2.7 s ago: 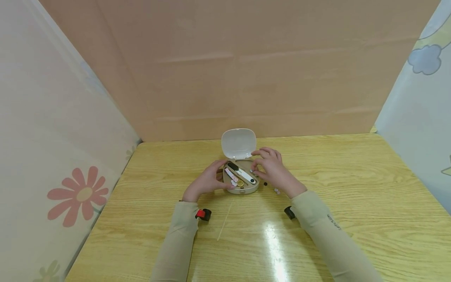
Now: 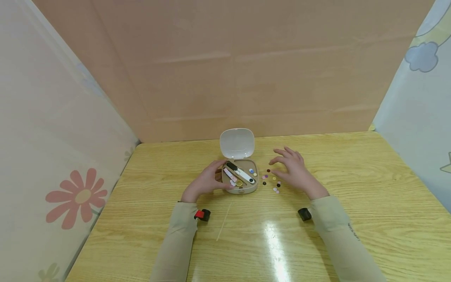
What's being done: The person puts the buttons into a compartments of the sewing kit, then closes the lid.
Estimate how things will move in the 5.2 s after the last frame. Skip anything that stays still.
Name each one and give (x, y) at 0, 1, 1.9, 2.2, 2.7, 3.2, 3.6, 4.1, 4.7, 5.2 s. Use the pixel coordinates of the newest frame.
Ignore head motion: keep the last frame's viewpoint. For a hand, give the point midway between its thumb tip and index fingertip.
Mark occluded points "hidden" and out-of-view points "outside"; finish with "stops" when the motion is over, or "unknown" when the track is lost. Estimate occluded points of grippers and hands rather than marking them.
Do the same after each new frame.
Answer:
right hand: (276, 170) (282, 174) (283, 180) (283, 182) (284, 184) (285, 185) (286, 184) (286, 183) (286, 181) (286, 179)

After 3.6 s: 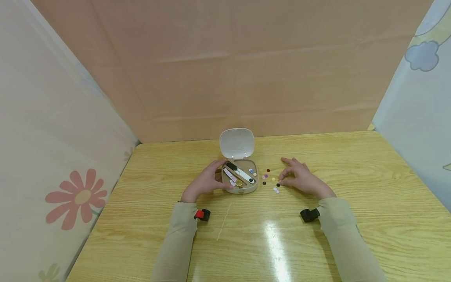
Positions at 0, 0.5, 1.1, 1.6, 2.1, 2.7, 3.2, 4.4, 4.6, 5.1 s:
pale lilac button: (279, 181) (280, 179) (279, 178) (279, 176) (279, 173) (276, 171) (271, 169) (257, 170) stops
right hand: (286, 184) (286, 183) (286, 180) (286, 179) (285, 176) (281, 174) (276, 171) (261, 173) stops

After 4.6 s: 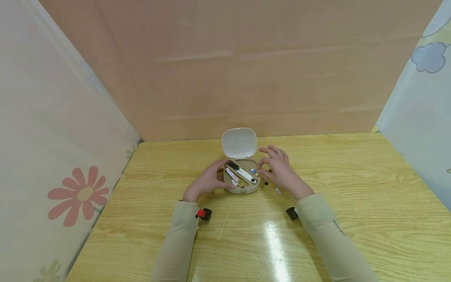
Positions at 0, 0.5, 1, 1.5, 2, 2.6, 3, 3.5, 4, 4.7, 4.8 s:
right hand: (262, 174) (261, 174) (260, 173) (261, 172) (262, 170) (271, 166) (274, 169) (277, 171) (279, 178) (282, 185) (283, 186)

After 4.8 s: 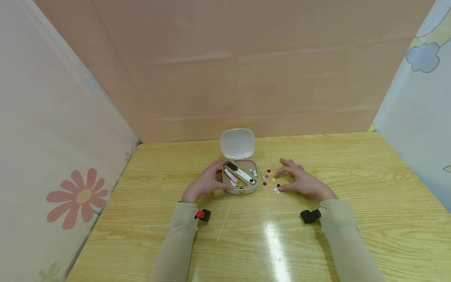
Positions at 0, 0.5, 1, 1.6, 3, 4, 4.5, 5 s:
black button: (278, 186) (278, 186) (279, 185) (279, 185) (278, 183) (278, 178) (278, 175) (276, 172)
right hand: (282, 186) (283, 188) (283, 189) (284, 189) (284, 185) (285, 180) (283, 177) (281, 175)

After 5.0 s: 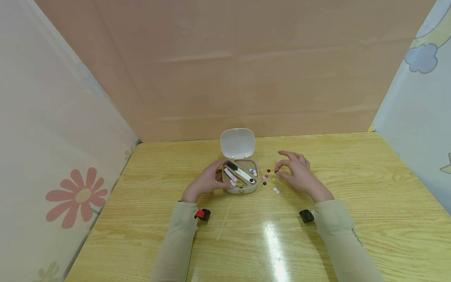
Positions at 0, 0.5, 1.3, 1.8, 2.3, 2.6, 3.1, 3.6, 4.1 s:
black button: (276, 172) (272, 170) (261, 171) (255, 169) (253, 169) stops
right hand: (281, 175) (277, 173) (265, 173) (260, 171) (257, 173) (256, 172) stops

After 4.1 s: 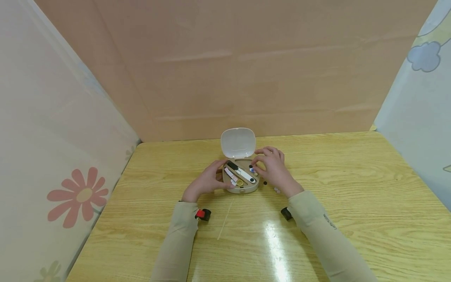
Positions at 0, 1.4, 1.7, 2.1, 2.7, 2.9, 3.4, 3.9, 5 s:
right hand: (257, 168) (273, 172) (272, 175) (274, 178) (275, 180) (276, 181) (278, 182) stops

